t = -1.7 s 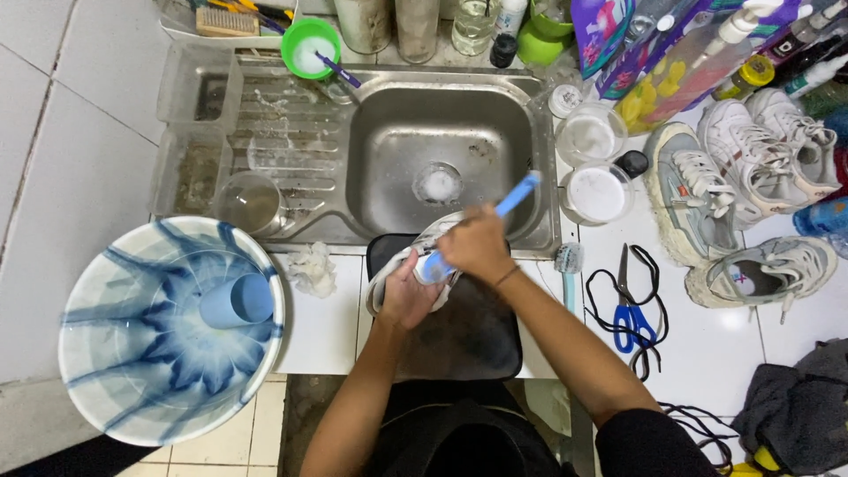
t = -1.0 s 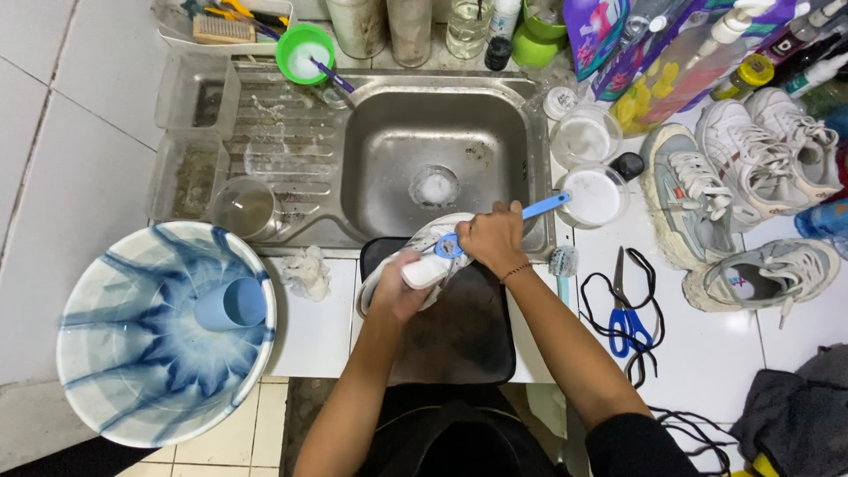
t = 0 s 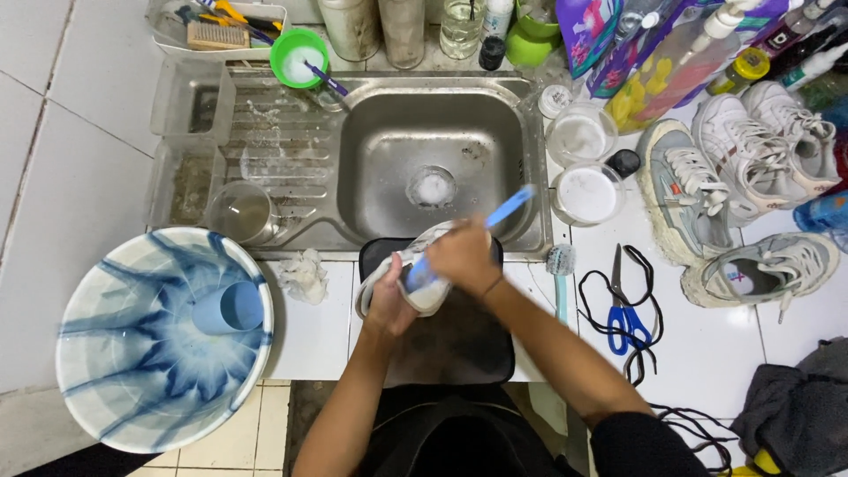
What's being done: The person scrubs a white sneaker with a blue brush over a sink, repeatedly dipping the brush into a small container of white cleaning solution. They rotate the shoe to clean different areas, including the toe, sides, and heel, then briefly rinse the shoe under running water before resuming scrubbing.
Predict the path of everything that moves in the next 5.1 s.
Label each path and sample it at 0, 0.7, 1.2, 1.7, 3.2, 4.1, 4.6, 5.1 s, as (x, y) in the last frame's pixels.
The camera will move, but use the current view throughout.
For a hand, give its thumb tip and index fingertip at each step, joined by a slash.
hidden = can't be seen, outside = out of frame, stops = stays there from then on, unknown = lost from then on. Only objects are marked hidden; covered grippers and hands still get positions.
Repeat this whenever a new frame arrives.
blue long-handled scrub brush: (470, 236) (469, 240) (465, 243) (490, 225) (504, 240) (474, 240) (515, 281) (472, 354)
left hand: (393, 246)/(435, 248) (381, 251)/(434, 249) (382, 252)/(434, 251) (378, 250)/(432, 249) (435, 288)/(433, 257) (423, 277)/(426, 242) (410, 260)/(426, 257) (397, 237)/(422, 245)
right hand: (431, 248)/(439, 254) (422, 245)/(438, 254) (427, 245)/(440, 252) (442, 240)/(451, 243) (457, 239)/(464, 253) (426, 233)/(438, 247) (490, 254)/(492, 277) (428, 359)/(421, 320)

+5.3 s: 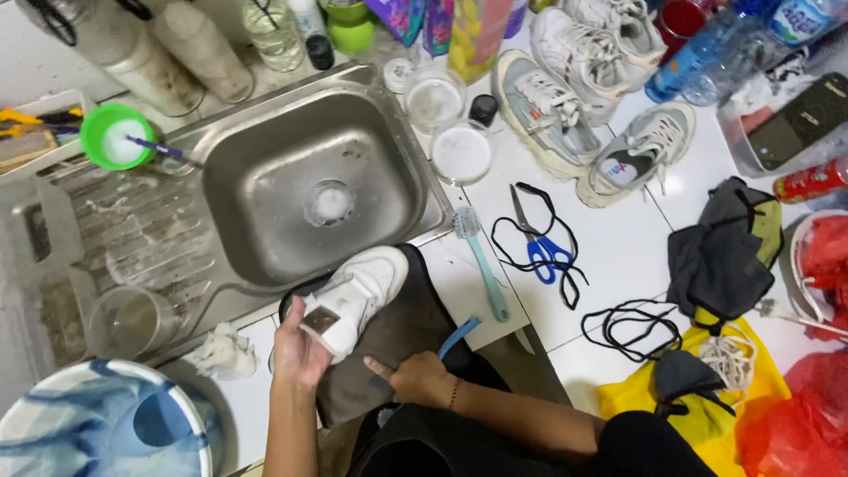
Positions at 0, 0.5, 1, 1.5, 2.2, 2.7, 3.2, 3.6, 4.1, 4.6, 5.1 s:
white sneaker with brown stripes, unlaced: (342, 306) (348, 308) (338, 313) (335, 311) (342, 309) (333, 309) (333, 309) (338, 308) (332, 313) (331, 311) (325, 315)
blue long-handled scrub brush: (432, 358) (449, 291) (374, 253) (415, 271) (420, 286) (391, 326) (383, 305) (376, 297) (388, 289) (397, 268) (387, 241)
left hand: (298, 295)/(333, 289) (344, 318)/(332, 306) (332, 322)/(342, 300) (322, 296)/(332, 295) (349, 336)/(348, 303) (343, 332)/(345, 297) (340, 324)/(347, 309) (347, 328)/(349, 311) (339, 320)/(338, 305) (305, 292)/(321, 326) (326, 314)/(306, 290)
right hand: (391, 399)/(365, 360) (408, 300)/(408, 288) (335, 288)/(349, 279) (376, 287)/(370, 281) (370, 300)/(376, 297) (338, 323)/(347, 319) (331, 324)/(341, 321) (335, 319)/(341, 309) (335, 306)/(343, 295) (359, 273)/(351, 262) (341, 238)/(371, 259)

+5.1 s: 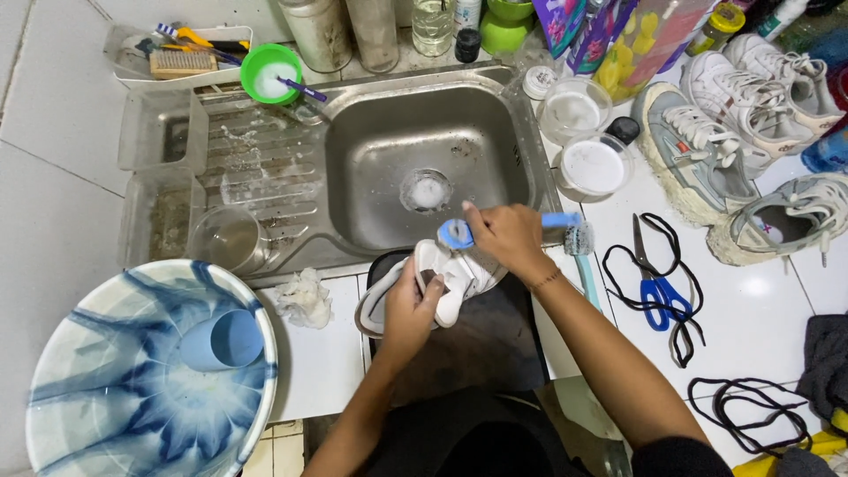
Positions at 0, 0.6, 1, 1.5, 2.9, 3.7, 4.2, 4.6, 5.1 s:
blue long-handled scrub brush: (510, 227) (485, 207) (499, 175) (463, 221) (464, 232) (441, 245) (501, 201) (584, 251) (513, 289)
left hand: (439, 277)/(420, 250) (442, 280)/(433, 258) (422, 242)/(428, 257) (416, 239)/(423, 253) (425, 254)/(425, 278) (413, 254)/(428, 273) (418, 260)/(408, 284) (451, 261)/(452, 288) (441, 267)/(453, 280)
right hand: (465, 210)/(485, 241) (436, 214)/(461, 227) (446, 183)/(468, 202) (423, 246)/(450, 253) (429, 258)/(455, 265) (417, 287)/(442, 281) (464, 236)/(491, 239) (543, 227)/(556, 258) (473, 285)/(486, 298)

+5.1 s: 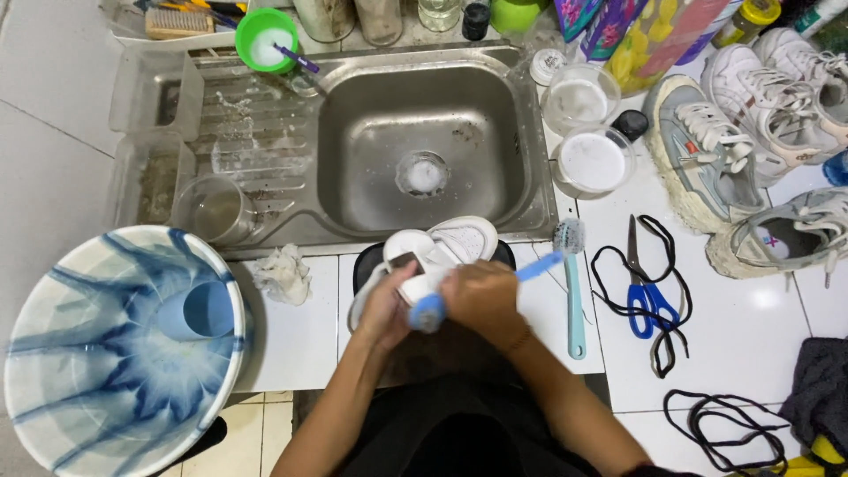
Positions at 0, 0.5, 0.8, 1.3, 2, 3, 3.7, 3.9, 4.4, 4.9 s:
white sneaker with brown stripes, unlaced: (424, 269) (418, 281) (420, 284) (396, 255) (420, 306) (424, 304) (425, 308) (421, 308) (413, 312) (387, 301)
blue long-handled scrub brush: (490, 285) (540, 345) (474, 367) (466, 335) (529, 325) (523, 312) stops
left hand: (417, 256)/(429, 270) (387, 272)/(401, 237) (389, 284)/(433, 267) (413, 189)/(388, 213) (415, 233)/(412, 240) (393, 322)/(378, 313) (386, 324)/(377, 319) (381, 327)/(373, 324) (368, 334)/(373, 330) (362, 396)/(328, 350)
right hand: (448, 277)/(462, 291) (505, 318)/(501, 335) (430, 356)/(418, 326) (403, 322)/(429, 284) (461, 313)/(463, 310) (478, 289)/(478, 283) (474, 288)/(469, 290) (496, 296)/(491, 294) (456, 330)/(446, 322) (448, 317)/(414, 318)

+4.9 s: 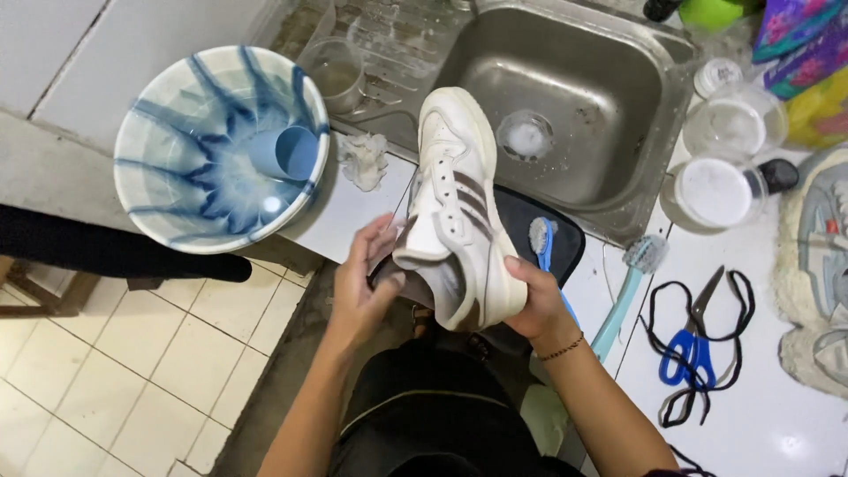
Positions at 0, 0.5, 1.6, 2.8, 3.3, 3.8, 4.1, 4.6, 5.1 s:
white sneaker with brown stripes, unlaced: (458, 212) (559, 14) (469, 203) (479, 221) (527, 288) (493, 155) (491, 210) (491, 225) (488, 223)
left hand: (406, 270)/(394, 219) (463, 66)/(478, 49) (456, 119)/(465, 115) (484, 132)/(491, 131) (440, 249)/(417, 95) (517, 6)/(524, 12) (504, 157)/(510, 158) (485, 255)/(500, 172) (473, 187)/(486, 156)
right hand: (506, 253)/(473, 241) (576, 83)/outside (495, 245)/(473, 239) (526, 256)/(475, 249) (575, 387)/(568, 421) (539, 228)/(490, 214) (523, 255)/(506, 245) (514, 205)/(518, 192) (520, 151)/(520, 155)

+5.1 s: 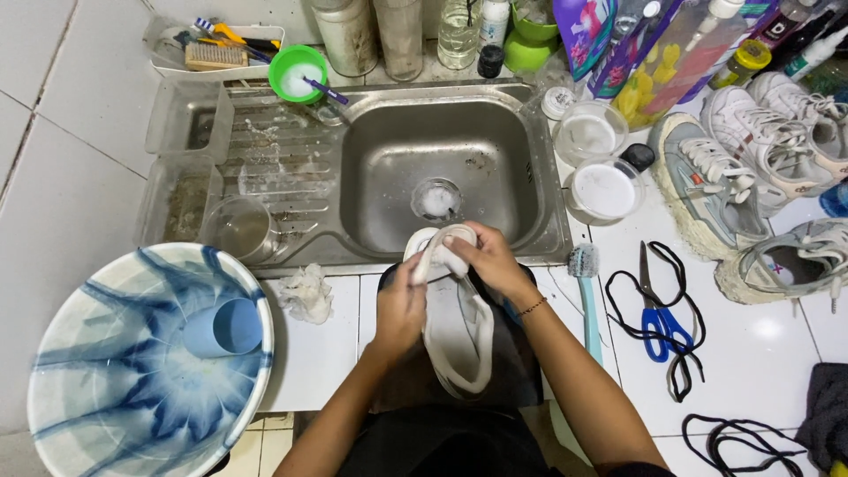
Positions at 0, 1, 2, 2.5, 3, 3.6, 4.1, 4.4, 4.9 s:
white sneaker with brown stripes, unlaced: (450, 311) (449, 309) (438, 312) (439, 323) (443, 325) stops
blue long-handled scrub brush: hidden (546, 323) (666, 164) (476, 294) (474, 289) (509, 257) (499, 263) (504, 229) (487, 220)
left hand: (420, 285)/(418, 251) (446, 247)/(437, 244) (412, 259)/(419, 255) (417, 266)/(413, 274) (418, 274)/(414, 276) (408, 268)/(402, 268) (414, 251)/(421, 257) (412, 247)/(424, 255) (416, 253)/(423, 258)
right hand: (446, 240)/(448, 243) (517, 291)/(524, 256) (612, 140)/(614, 140) (426, 291)/(424, 275) (420, 289)/(425, 288) (459, 250)/(456, 238) (447, 248)/(465, 275) (452, 222)/(466, 240) (428, 229)/(448, 246)

